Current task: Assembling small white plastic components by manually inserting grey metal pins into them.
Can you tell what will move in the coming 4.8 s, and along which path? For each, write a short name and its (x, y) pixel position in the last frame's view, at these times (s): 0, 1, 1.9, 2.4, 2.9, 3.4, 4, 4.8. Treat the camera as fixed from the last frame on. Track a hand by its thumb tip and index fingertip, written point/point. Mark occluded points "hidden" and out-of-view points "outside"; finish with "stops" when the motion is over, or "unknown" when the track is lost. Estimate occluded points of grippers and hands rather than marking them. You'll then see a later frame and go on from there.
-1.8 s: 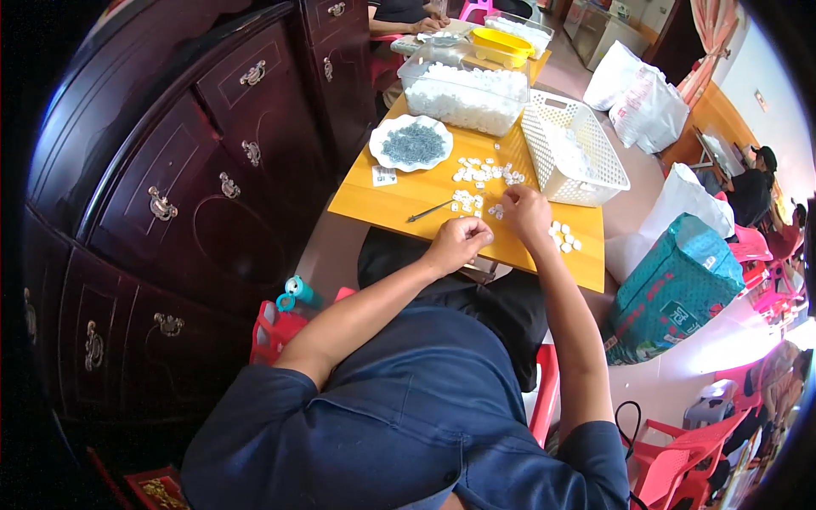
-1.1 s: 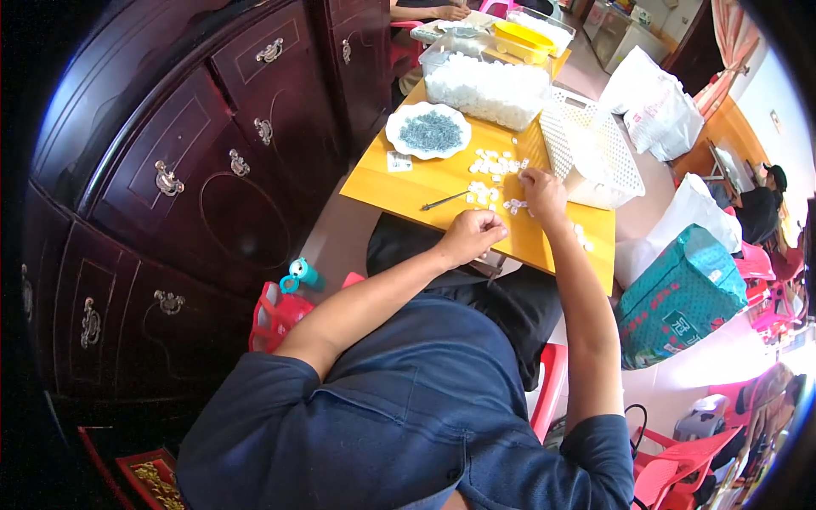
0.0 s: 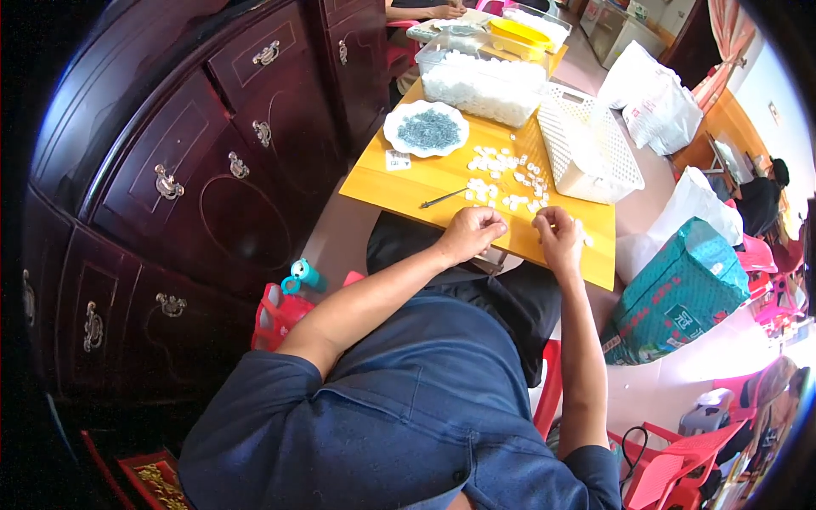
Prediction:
small white plastic housing: (541, 217) (506, 236) (511, 237) (516, 237) (511, 236) (509, 237) (507, 237) (533, 227)
left hand: (505, 226)/(504, 231) (504, 229)/(504, 231) (509, 233)/(508, 236) (508, 227)/(507, 230) (506, 227)/(506, 229) (506, 229)/(505, 231) (503, 232)/(502, 235) (507, 195)/(508, 189)
right hand: (539, 217)/(541, 217) (511, 237)/(510, 238) (514, 241)/(513, 236) (518, 237)/(517, 237) (515, 238)/(514, 236) (513, 239)/(513, 239) (508, 240)/(509, 240) (535, 227)/(536, 227)

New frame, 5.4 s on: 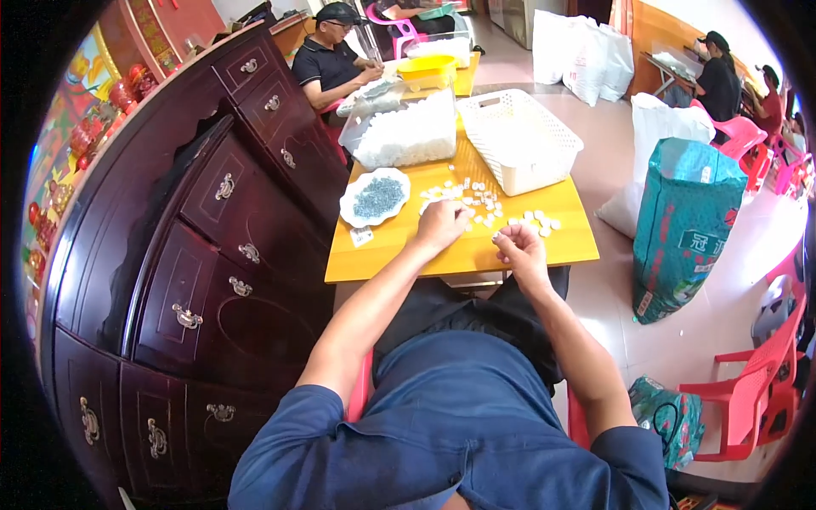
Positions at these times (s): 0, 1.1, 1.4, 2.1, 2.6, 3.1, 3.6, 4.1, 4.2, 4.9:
small white plastic housing: (497, 237) (487, 251) (484, 254) (477, 258) (477, 254) (473, 261) (474, 263) (471, 259) (472, 258) (514, 222)
small white plastic cap: hidden (473, 246) (473, 248) (474, 256) (475, 253) (472, 260) (473, 262) (470, 258) (471, 257) (514, 221)
left hand: (470, 212)/(468, 217) (466, 247)/(466, 254) (465, 250)/(466, 254) (467, 257)/(466, 260) (481, 269)/(474, 241) (477, 266)/(474, 254) (477, 264)/(475, 256) (476, 262)/(474, 254) (475, 262)/(472, 252) (494, 235)/(496, 227)
right hand: (498, 236)/(501, 235) (484, 253)/(486, 251) (484, 255)/(486, 254) (478, 260)/(480, 260) (479, 254)/(478, 259) (480, 250)/(477, 263) (480, 253)/(478, 267) (478, 253)/(480, 268) (479, 252)/(480, 267) (522, 222)/(510, 244)

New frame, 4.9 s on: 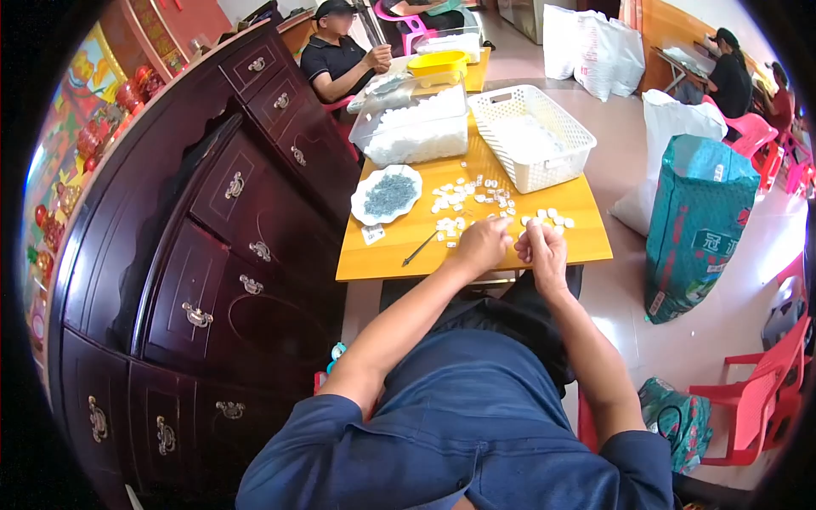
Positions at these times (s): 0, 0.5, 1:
left hand: (506, 234)/(508, 226) (470, 207)/(468, 205) (472, 199)/(469, 200)
right hand: (534, 221)/(522, 243) (533, 220)/(521, 242) (517, 224)/(511, 242)

